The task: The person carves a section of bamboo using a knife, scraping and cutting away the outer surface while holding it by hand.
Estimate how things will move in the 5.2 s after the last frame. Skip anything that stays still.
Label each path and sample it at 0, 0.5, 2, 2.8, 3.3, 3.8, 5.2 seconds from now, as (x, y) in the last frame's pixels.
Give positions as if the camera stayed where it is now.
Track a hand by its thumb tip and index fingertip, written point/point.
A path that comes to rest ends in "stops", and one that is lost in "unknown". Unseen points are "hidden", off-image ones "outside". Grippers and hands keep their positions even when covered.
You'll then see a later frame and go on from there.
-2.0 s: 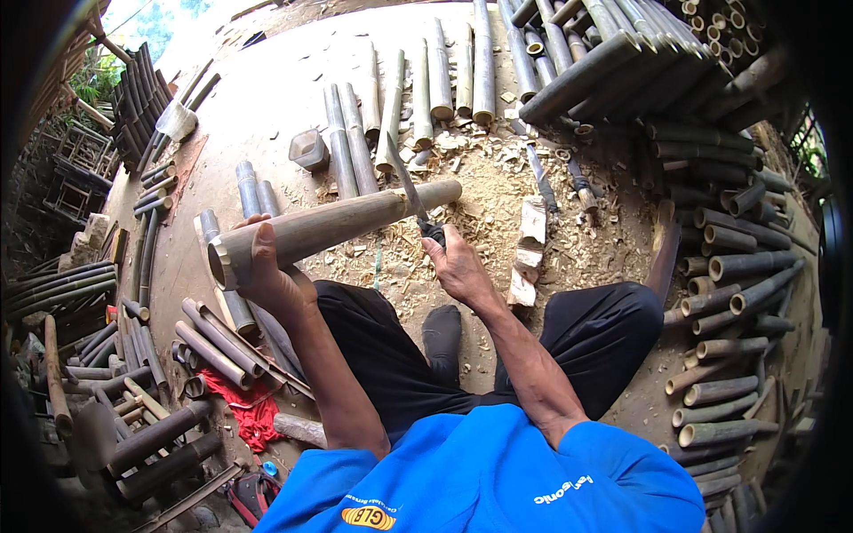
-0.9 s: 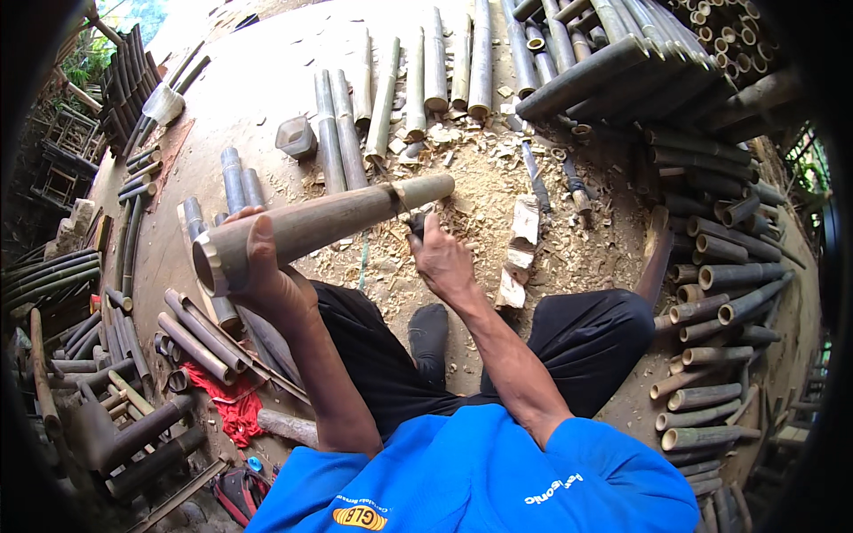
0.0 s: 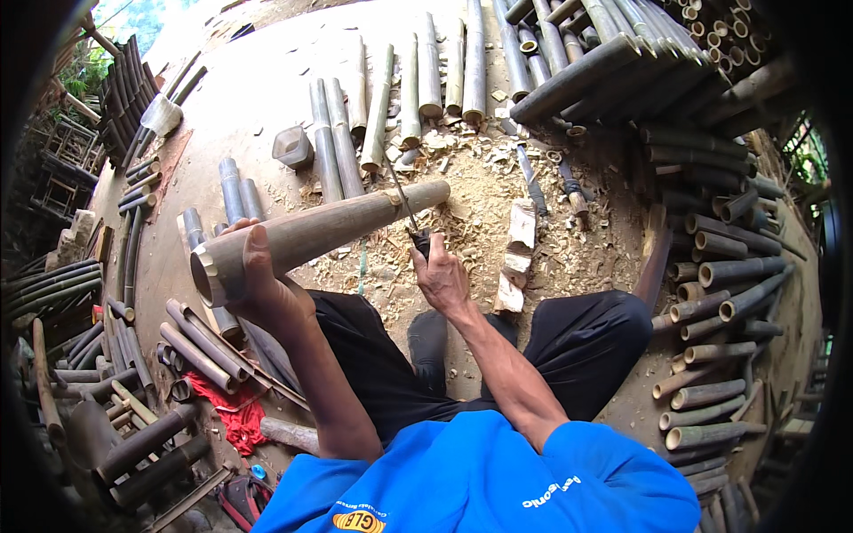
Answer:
grey-brown bamboo section with trimmed end: (321, 229) (322, 230) (328, 229) (328, 229) (328, 228) (329, 228) (364, 182)
curved knife with black-wrapped handle: (413, 224) (442, 213) (415, 213) (414, 222) (411, 224) (413, 216) (516, 173)
left hand: (252, 230)/(230, 225) (266, 259)/(229, 226) (289, 289)/(248, 229) (282, 262)/(238, 220) (272, 248)/(237, 213) (284, 267)/(239, 220) (374, 208)/(385, 165)
right hand: (412, 245)/(430, 241) (441, 235)/(448, 237) (416, 242)/(434, 233) (411, 243)/(432, 238) (411, 244)/(430, 239) (412, 241)/(431, 232) (506, 197)/(505, 202)

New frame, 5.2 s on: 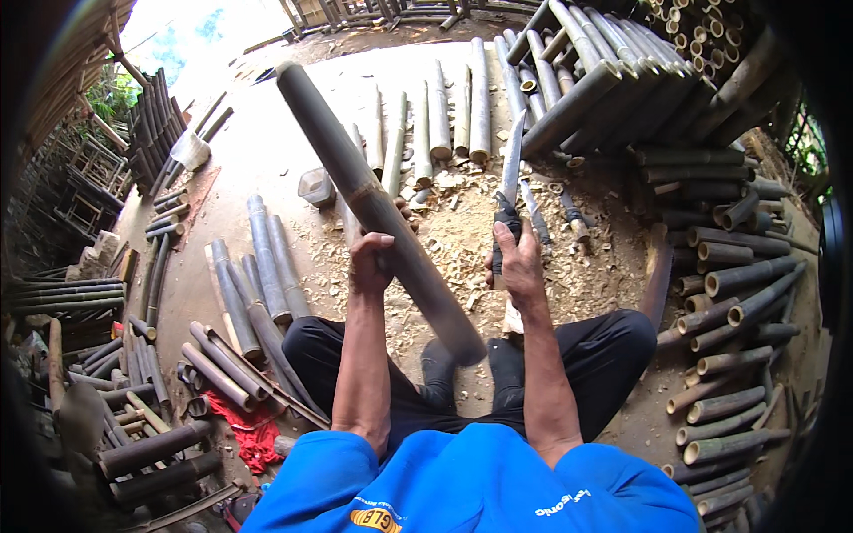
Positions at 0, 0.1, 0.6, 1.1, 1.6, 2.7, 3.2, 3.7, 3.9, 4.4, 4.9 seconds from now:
grey-brown bamboo section with trimmed end: (377, 213) (350, 186) (334, 295) (323, 299) (320, 302) (322, 301) (323, 300) (321, 299) (318, 301) (321, 302) (315, 297)
curved knife with black-wrapped handle: (507, 200) (502, 204) (414, 284) (409, 290) (401, 310) (415, 292) (410, 301) (435, 276) (408, 289) (406, 297) (426, 280)
left hand: (385, 235)/(396, 200) (363, 220)/(359, 182) (294, 339)/(257, 286) (290, 357)/(250, 305) (292, 345)/(250, 302) (305, 359)/(264, 306) (308, 364)/(267, 308) (301, 345)/(259, 294) (290, 343)/(251, 299) (282, 345)/(245, 300) (285, 324)/(246, 290)
right hand: (498, 221)/(500, 227) (489, 228)/(490, 230) (418, 312)/(429, 290) (405, 321)/(412, 295) (407, 329)/(416, 306) (416, 323)/(426, 300) (414, 326)/(424, 299) (420, 297)/(419, 295) (409, 304)/(412, 308) (406, 305)/(406, 311) (410, 297)/(409, 304)

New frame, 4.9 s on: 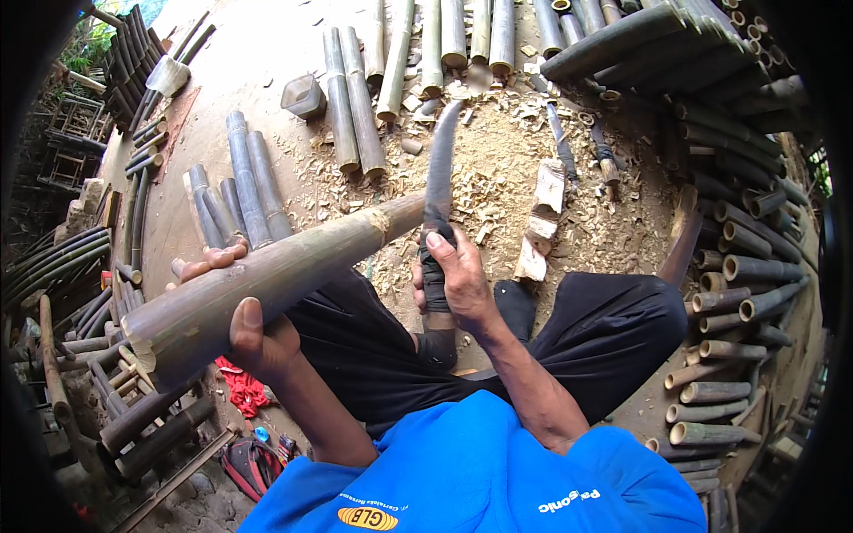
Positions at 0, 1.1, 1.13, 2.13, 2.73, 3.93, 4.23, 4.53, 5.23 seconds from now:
grey-brown bamboo section with trimmed end: (287, 266) (288, 198) (292, 155) (341, 109) (346, 122) stops
curved knife with black-wrapped handle: (437, 220) (429, 208) (450, 193) (547, 202) (551, 219) (571, 217) (571, 227) (601, 230) (558, 194)
dark purplish-brown bamboo section: (232, 205) (232, 205) (232, 205) (232, 205) (232, 205) (325, 168) (429, 171) (430, 215) (414, 219)
notched wooden block: (541, 220) (541, 220) (541, 220) (541, 220) (541, 220) (541, 220) (541, 220) (541, 220) (514, 204)
left hand: (250, 305)/(199, 259) (289, 208)/(244, 140) (306, 173)/(265, 107) (362, 123)/(335, 128) (429, 200)/(421, 188) (348, 182)/(322, 153) (409, 209)/(409, 169) (407, 220)/(423, 200) (385, 221)/(396, 198)
right hand: (417, 242)/(413, 248) (433, 223)/(430, 230) (447, 212)/(443, 219) (546, 225)/(547, 218) (546, 229)/(540, 234) (544, 248)/(574, 233) (548, 258)/(571, 239) (573, 248)/(588, 233) (544, 220)/(545, 207)

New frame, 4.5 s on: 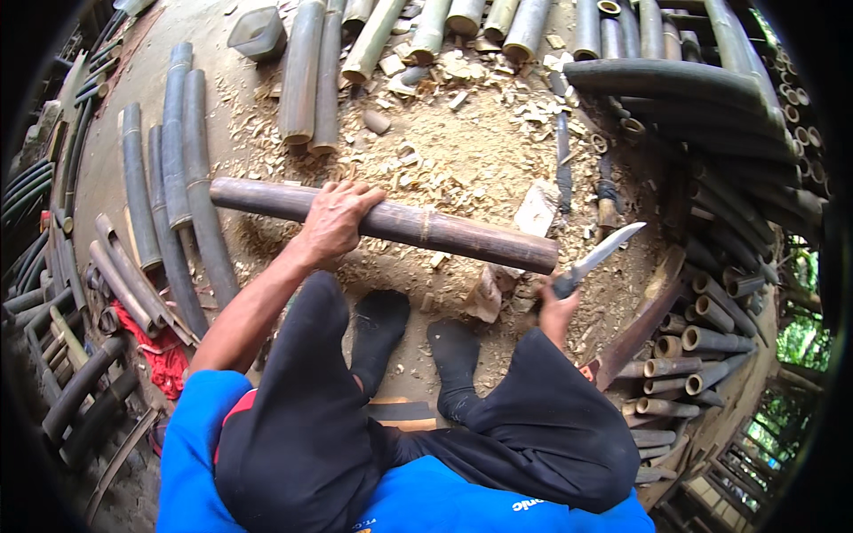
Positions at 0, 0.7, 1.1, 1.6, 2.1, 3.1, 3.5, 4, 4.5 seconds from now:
curved knife with black-wrapped handle: (577, 273) (546, 227) (531, 262) (528, 268) (523, 262) (529, 269) (527, 263) (543, 273) (519, 261)
dark purplish-brown bamboo section: (384, 220) (361, 215) (361, 207) (366, 211) (365, 206) (363, 211) (365, 209) (370, 207) (365, 214)
notched wooden block: (513, 260) (495, 240) (479, 246) stops
left hand: (353, 219)/(379, 197) (327, 211)/(346, 185) (334, 216)/(358, 168) (373, 233)/(384, 207) (371, 218)/(382, 195) (377, 217)/(386, 201) (384, 218)/(391, 192) (391, 229)/(401, 190) (377, 230)/(388, 206)
right hand: (541, 284)/(561, 271) (521, 255)/(525, 236) (508, 290)/(520, 274) (530, 291)/(540, 265) (535, 291)/(542, 268) (531, 287)/(540, 267) (534, 281)/(549, 273) (547, 292)/(561, 279) (526, 291)/(541, 263)

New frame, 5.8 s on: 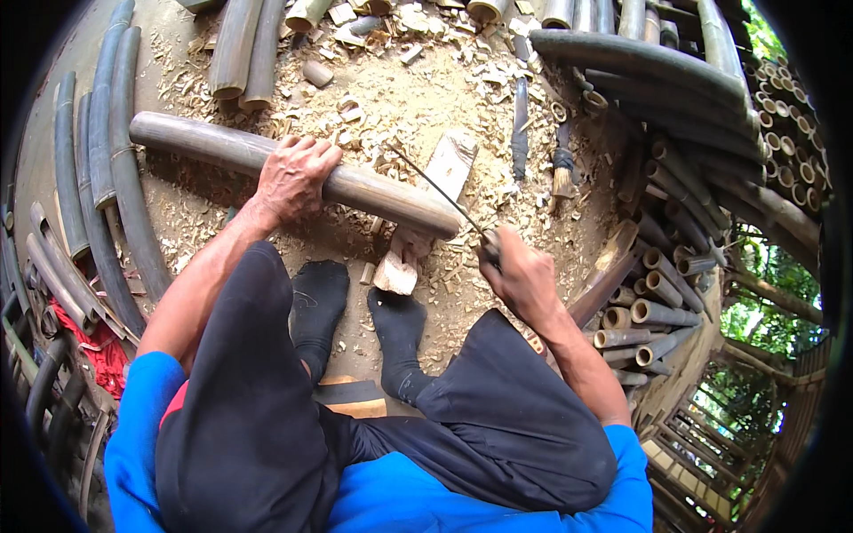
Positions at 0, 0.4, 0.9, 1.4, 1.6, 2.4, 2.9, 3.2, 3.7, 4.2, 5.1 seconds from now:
curved knife with black-wrapped handle: (477, 229) (480, 231) (492, 239) (477, 231) (477, 230) (481, 236) (481, 232) (483, 239) (496, 239) (492, 241) (489, 230)
left hand: (321, 177)/(331, 160) (322, 170)/(334, 148) (325, 185)/(336, 149) (315, 181)/(324, 167) (319, 178)/(330, 164) (322, 172)/(331, 152) (327, 190)/(337, 166) (323, 188)/(335, 169) (333, 181)/(344, 159) (341, 199)/(349, 160) (331, 182)/(335, 160)
right hand: (484, 257)/(499, 248) (482, 260)/(499, 243) (493, 259)/(510, 246) (478, 270)/(500, 245) (477, 261)/(493, 237) (475, 260)/(495, 240) (480, 254)/(497, 235) (479, 265)/(493, 238) (493, 255)/(510, 246) (500, 266)/(518, 251) (493, 258)/(503, 230)

